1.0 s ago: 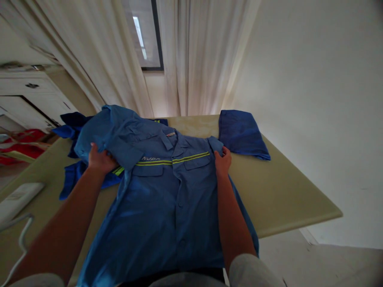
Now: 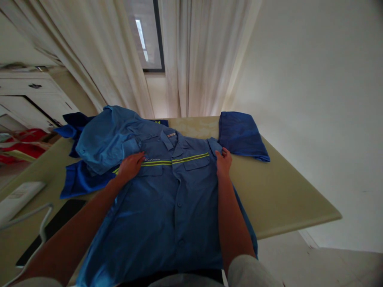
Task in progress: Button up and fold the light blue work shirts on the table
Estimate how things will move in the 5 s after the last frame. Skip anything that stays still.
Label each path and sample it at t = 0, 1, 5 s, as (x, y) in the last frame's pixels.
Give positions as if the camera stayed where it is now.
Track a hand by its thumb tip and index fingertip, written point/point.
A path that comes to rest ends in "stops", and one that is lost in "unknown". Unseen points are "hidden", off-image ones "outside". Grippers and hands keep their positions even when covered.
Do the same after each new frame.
left hand: (144, 157)/(146, 156) (153, 158)/(153, 149) unknown
right hand: (216, 151)/(222, 148) (223, 148)/(221, 148) (184, 164)/(185, 166)

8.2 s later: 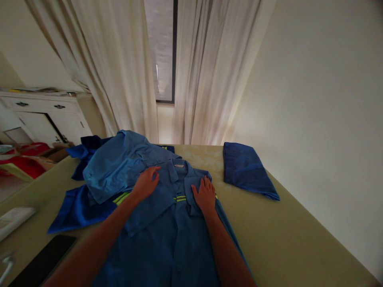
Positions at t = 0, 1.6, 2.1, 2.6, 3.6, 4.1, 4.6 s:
light blue work shirt: (172, 231) (172, 251) (172, 257) (173, 230) (171, 233) (171, 236) (175, 239)
right hand: (194, 186)/(200, 179) outside outside/(266, 280) (235, 201)/(238, 201) (192, 189)/(195, 176) (206, 187)/(211, 189) (206, 205)/(211, 192)

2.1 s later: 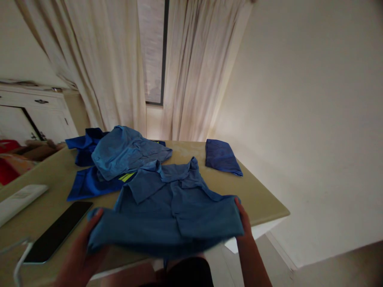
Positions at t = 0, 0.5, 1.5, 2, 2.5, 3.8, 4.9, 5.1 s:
light blue work shirt: (169, 209) (168, 199) (166, 199) (166, 201) (170, 201) (168, 187) (173, 190) (178, 201)
right hand: (237, 207)/(227, 211) (212, 175)/(215, 176) (182, 169)/(183, 162) (193, 169)/(196, 171) (192, 180)/(196, 172) (216, 181)/(216, 177) (215, 198)/(218, 196) (229, 209)/(231, 211)

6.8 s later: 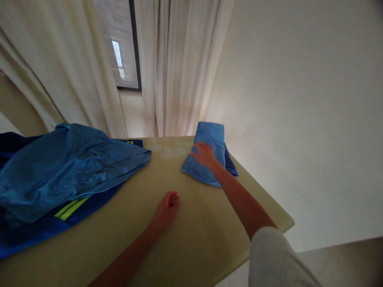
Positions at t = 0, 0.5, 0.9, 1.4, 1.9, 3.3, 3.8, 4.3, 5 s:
light blue work shirt: (206, 155) (166, 177) stops
light blue work shirt: (67, 169) (67, 169) (76, 163) (141, 240) (165, 212) (138, 173) (98, 240) (105, 240) (99, 240)
left hand: (180, 198)/(179, 193) (59, 235)/(56, 218) (81, 185)/(81, 188) (133, 275)/(143, 265) (102, 202)/(106, 187) unknown
right hand: (194, 152)/(196, 144) (178, 186)/(178, 178) (178, 186)/(179, 179) (153, 218)/(154, 195) (183, 162)/(178, 158) unknown

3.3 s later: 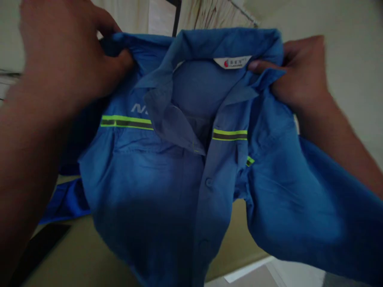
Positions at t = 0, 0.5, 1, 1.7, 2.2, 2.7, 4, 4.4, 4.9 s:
light blue work shirt: (183, 163) (140, 212) (140, 216) (140, 212) (149, 213) (145, 213) (145, 211) (145, 211) (149, 216)
right hand: (265, 63)/(257, 82) (164, 193)/(168, 184) (177, 203)/(178, 195) (166, 215)/(171, 197) (191, 227)/(192, 217) (170, 232)/(169, 233) (168, 232)/(168, 235) (173, 207)/(174, 206) (165, 212)/(166, 210)

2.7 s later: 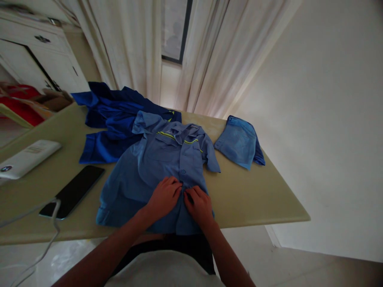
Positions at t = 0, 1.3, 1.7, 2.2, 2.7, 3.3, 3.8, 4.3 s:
left hand: (181, 187)/(184, 187) (183, 185)/(186, 187) (185, 186)/(185, 193) (180, 169)/(181, 168) (184, 161)/(184, 168) (185, 163)/(185, 167) (185, 163)/(186, 166) (182, 179)/(187, 171)
right hand: (186, 193)/(184, 194) (184, 193)/(183, 195) (190, 174)/(190, 173) (182, 175)/(183, 174) (185, 177)/(183, 176) (187, 170)/(185, 171) (185, 169)/(187, 171) (188, 160)/(187, 157)

